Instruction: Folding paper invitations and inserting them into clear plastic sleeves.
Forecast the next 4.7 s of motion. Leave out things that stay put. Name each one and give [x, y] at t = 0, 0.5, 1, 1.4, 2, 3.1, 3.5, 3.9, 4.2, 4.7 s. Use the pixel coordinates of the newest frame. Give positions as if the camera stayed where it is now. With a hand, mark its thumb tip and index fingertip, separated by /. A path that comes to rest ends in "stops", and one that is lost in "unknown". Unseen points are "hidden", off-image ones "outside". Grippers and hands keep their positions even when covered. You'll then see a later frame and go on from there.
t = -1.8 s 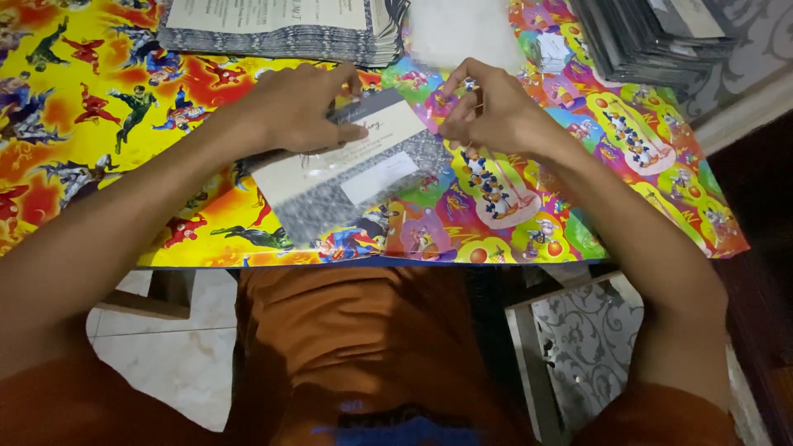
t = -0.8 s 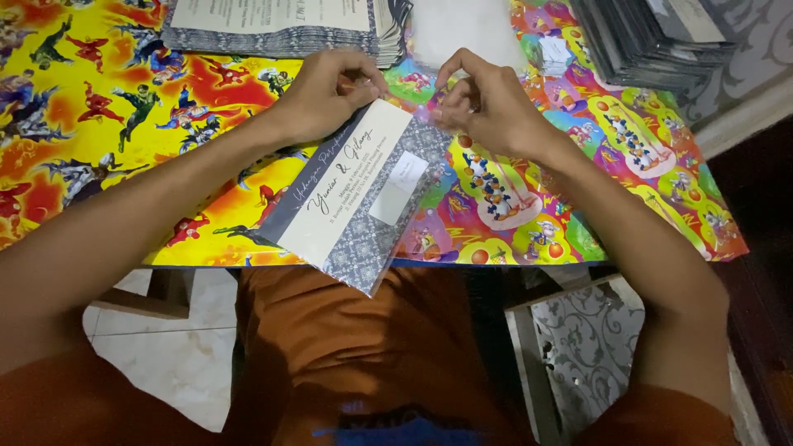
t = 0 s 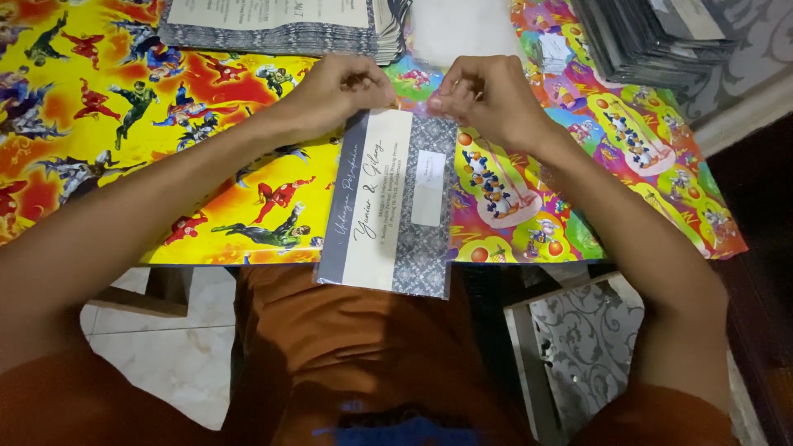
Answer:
invitation card in clear plastic sleeve: [389, 198] [390, 193] [391, 194] [391, 195] [392, 193] [392, 191] [396, 192] [401, 187] [407, 182] [407, 181]
left hand: [390, 93]/[393, 99] [385, 85]/[390, 92] [387, 84]/[395, 97] [386, 86]/[395, 96] [386, 84]/[393, 94] [384, 81]/[390, 90] [386, 86]/[393, 90] [386, 90]/[389, 89] [371, 106]/[374, 95] [368, 99]/[367, 95]
right hand: [427, 105]/[441, 102] [445, 63]/[454, 69] [419, 100]/[388, 91] [429, 97]/[387, 92] [421, 91]/[414, 82] [448, 61]/[453, 51] [417, 121]/[421, 101] [424, 103]/[433, 104] [428, 104]/[442, 103] [447, 111]/[445, 104]

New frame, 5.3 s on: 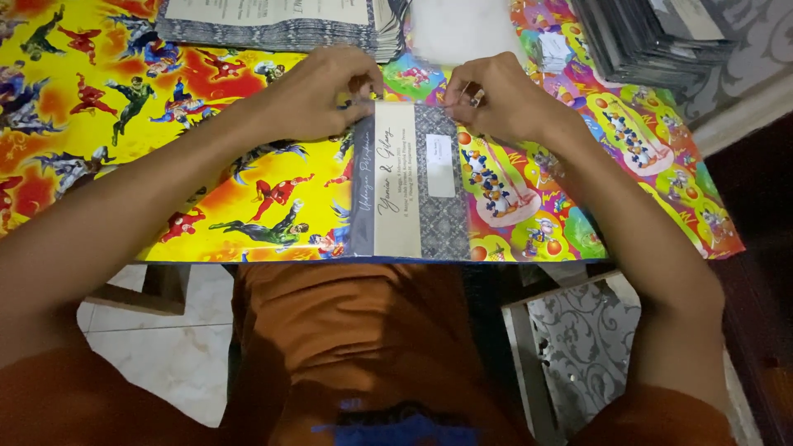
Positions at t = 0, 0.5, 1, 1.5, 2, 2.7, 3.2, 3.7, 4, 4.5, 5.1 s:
invitation card in clear plastic sleeve: [409, 178] [408, 180] [408, 182] [409, 182] [410, 180] [413, 182] [404, 195] [414, 162] [417, 169] [419, 161] [407, 145]
left hand: [370, 111]/[376, 93] [365, 116]/[376, 112] [359, 118]/[371, 118] [358, 119]/[363, 122] [362, 107]/[346, 116] [380, 113]/[374, 103] [377, 125]/[384, 100] [381, 76]/[383, 69] [391, 83]/[389, 56] [382, 69]/[375, 46] [373, 56]/[381, 73]
right hand: [447, 114]/[450, 111] [463, 118]/[454, 122] [469, 121]/[455, 128] [473, 124]/[456, 128] [480, 127]/[460, 128] [431, 116]/[430, 104] [427, 134]/[427, 120] [439, 87]/[443, 67] [424, 84]/[439, 63] [437, 70]/[449, 45] [445, 64]/[454, 39]

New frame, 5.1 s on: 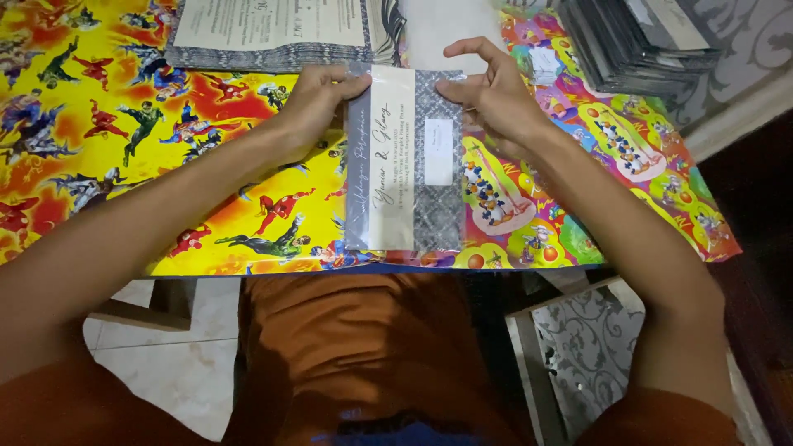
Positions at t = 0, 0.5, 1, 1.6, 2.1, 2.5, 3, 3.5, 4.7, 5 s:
invitation card in clear plastic sleeve: [404, 160] [396, 157] [399, 159] [394, 155] [396, 61] [399, 35] [411, 71] [412, 65] [402, 93] [398, 103]
left hand: [369, 77]/[377, 93] [359, 70]/[374, 86] [358, 66]/[379, 80] [358, 58]/[375, 87] outside/[361, 34] [353, 70]/[350, 53] [354, 69]/[362, 61] [364, 96]/[364, 65] [328, 27]/[347, 37] [333, 30]/[340, 52]
right hand: [437, 83]/[445, 59] [428, 85]/[453, 102] [432, 77]/[427, 86] [434, 71]/[431, 80] [484, 34]/[496, 20] [485, 38]/[495, 21] [465, 70]/[461, 42] [456, 78]/[488, 81] [455, 77]/[510, 105] [458, 70]/[447, 67]

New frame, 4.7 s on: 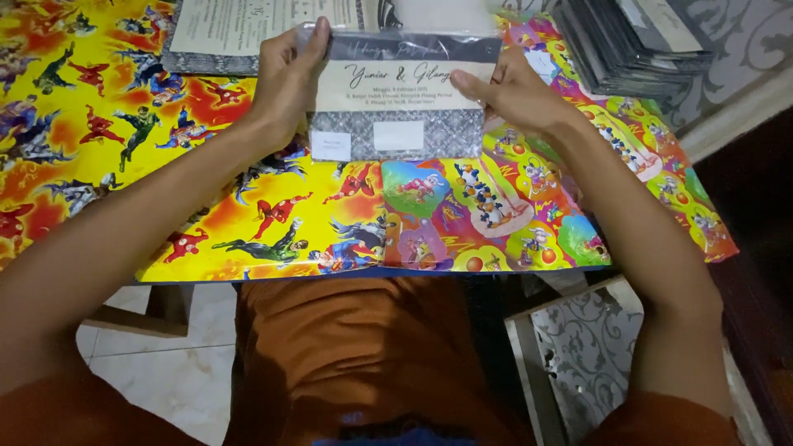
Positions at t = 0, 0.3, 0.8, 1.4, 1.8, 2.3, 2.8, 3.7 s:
invitation card in clear plastic sleeve: [399, 95] [395, 105] [396, 112] [396, 145] [391, 152] [390, 129] [397, 84] [379, 45]
left hand: [324, 30]/[343, 40] [329, 33]/[336, 55] [334, 38]/[337, 49] [363, 73]/[358, 88] [365, 78]/[355, 98] [325, 34]/[332, 50] [339, 48]/[339, 56] [307, 21]/[318, 23]
right hand: [451, 79]/[506, 106] [454, 72]/[443, 69] [454, 69]/[441, 79] [446, 86]/[436, 97] [447, 88]/[434, 101] [455, 65]/[444, 91] [490, 26]/[467, 50] [451, 75]/[447, 70]

